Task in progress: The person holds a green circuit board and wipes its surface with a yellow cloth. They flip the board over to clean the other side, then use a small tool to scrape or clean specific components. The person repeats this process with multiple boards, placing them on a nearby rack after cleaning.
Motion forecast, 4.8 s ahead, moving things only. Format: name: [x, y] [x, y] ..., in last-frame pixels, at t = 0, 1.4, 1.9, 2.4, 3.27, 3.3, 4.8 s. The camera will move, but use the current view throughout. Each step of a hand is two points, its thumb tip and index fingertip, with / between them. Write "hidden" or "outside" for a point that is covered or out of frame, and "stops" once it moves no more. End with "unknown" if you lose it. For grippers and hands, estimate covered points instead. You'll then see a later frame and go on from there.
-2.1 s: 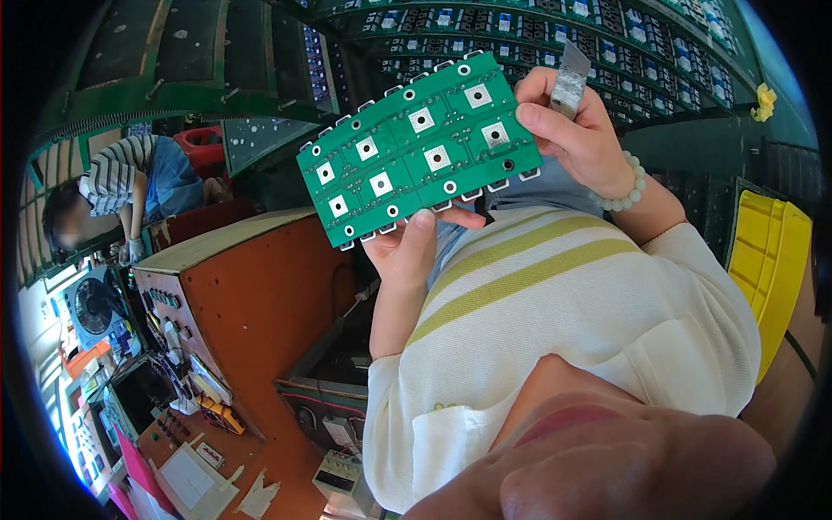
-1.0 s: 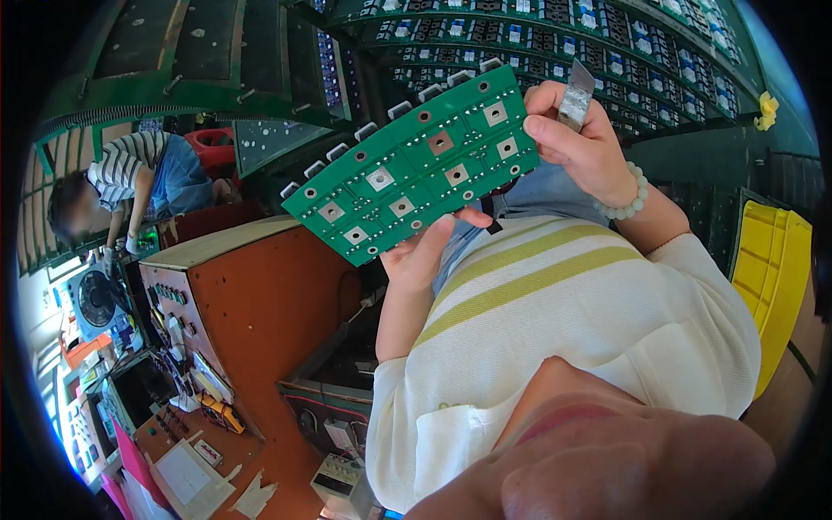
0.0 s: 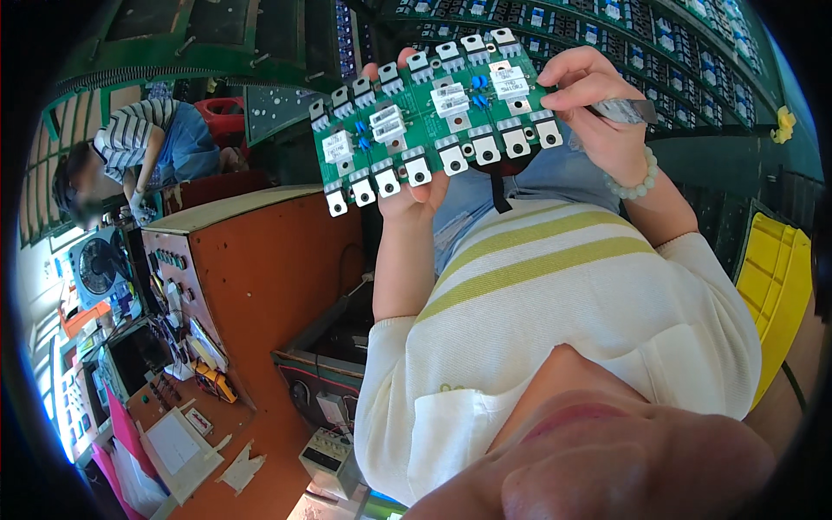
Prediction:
green circuit board (first half of panel): [424, 97] [417, 110] [418, 117] [407, 128] [423, 123] [424, 123] [460, 61]
green circuit board (second half of panel): [437, 143] [433, 164] [431, 170] [418, 176] [437, 176] [438, 175] [502, 94]
flat metal scraper blade: [624, 110] [635, 132] [631, 152] [614, 169] [632, 136] [633, 137] outside
left hand: [420, 191]/[372, 74] [413, 213]/[372, 77] [425, 207]/[356, 82] [403, 203]/[354, 91] [435, 222]/[366, 94] [435, 220]/[367, 94] [430, 104]/[431, 77]
right hand: [549, 105]/[550, 107] [556, 121]/[565, 128] [555, 134]/[557, 146] [548, 153]/[548, 166] [556, 132]/[570, 140] [556, 133]/[569, 141] outside

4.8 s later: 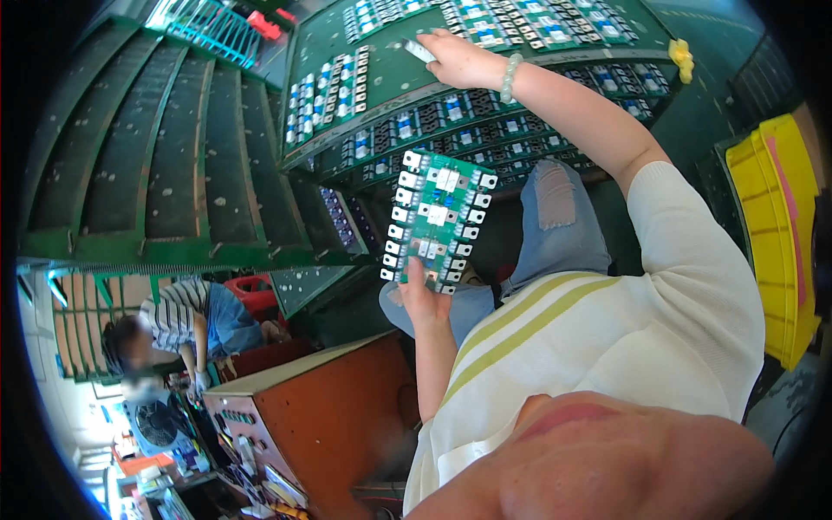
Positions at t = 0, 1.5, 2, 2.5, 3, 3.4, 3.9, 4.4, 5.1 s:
green circuit board (first half of panel): [416, 216] [415, 250] [413, 255] [409, 251] [423, 256] [424, 249] [427, 245] [425, 239] [430, 237]
left hand: [407, 260]/[403, 236] [362, 197]/[395, 207] [358, 214]/[391, 209] [360, 219]/[393, 218] [375, 196]/[399, 202] [379, 192]/[403, 198] [390, 190]/[409, 194] [392, 187]/[407, 186] [400, 189]/[414, 190]
right hand: [430, 62]/[423, 40] [340, 174]/[391, 159] [318, 146]/[382, 167] [334, 145]/[382, 167] [353, 179]/[398, 165] [356, 171]/[408, 170] [377, 176]/[377, 169] [365, 172]/[416, 168] [373, 173]/[417, 173]

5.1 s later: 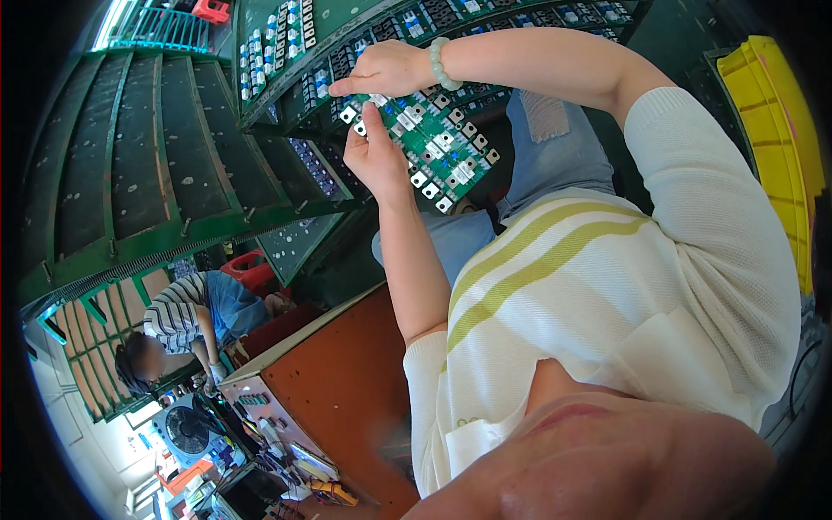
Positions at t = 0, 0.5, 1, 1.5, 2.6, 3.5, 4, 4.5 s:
green circuit board (first half of panel): [408, 156] [408, 157] [406, 155] [378, 87] [324, 0] [325, 3] [319, 0] [315, 5]
green circuit board (second half of panel): [450, 133] [449, 133] [453, 128] [428, 73] outside outside outside outside
left hand: [366, 109]/[382, 108] [352, 109]/[374, 102] [343, 115]/[371, 105] [435, 125]/[413, 105] [349, 2]/[322, 17] outside/[324, 18] [346, 1]/[310, 23] [345, 24]/[340, 20]
right hand: [332, 99]/[383, 93] [322, 96]/[372, 97] [329, 103]/[366, 94] [319, 30]/[362, 31] outside outside [368, 14]/outside [368, 11]/outside

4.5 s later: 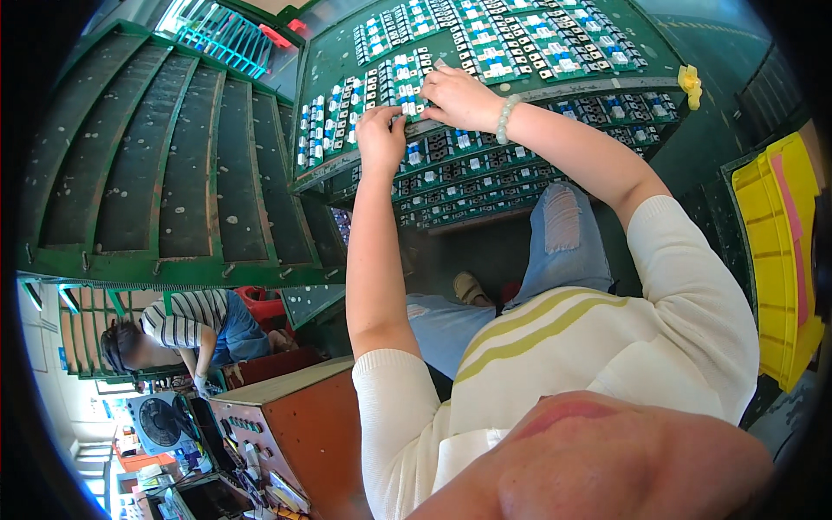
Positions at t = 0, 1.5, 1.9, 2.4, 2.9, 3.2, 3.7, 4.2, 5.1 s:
green circuit board (second half of panel): [412, 86] [410, 88] [410, 89] [411, 89] [401, 92] [376, 68] [385, 24] [596, 83] [695, 73]
flat metal scraper blade: [443, 68] hidden hidden hidden [460, 86] stops
left hand: [403, 120]/[399, 114] outside outside outside [272, 457]/[274, 452] [156, 297]/[165, 303] [322, 125]/[301, 124] [349, 143]/[322, 136] [382, 142]/[354, 151]
right hand: [426, 114]/[429, 99] [393, 125]/[404, 89] [406, 123]/[402, 90] [417, 117]/[410, 95] [415, 112]/[405, 91] [396, 80]/[381, 65] [399, 11]/[406, 17] [623, 76]/[618, 83] [722, 74]/[705, 75]

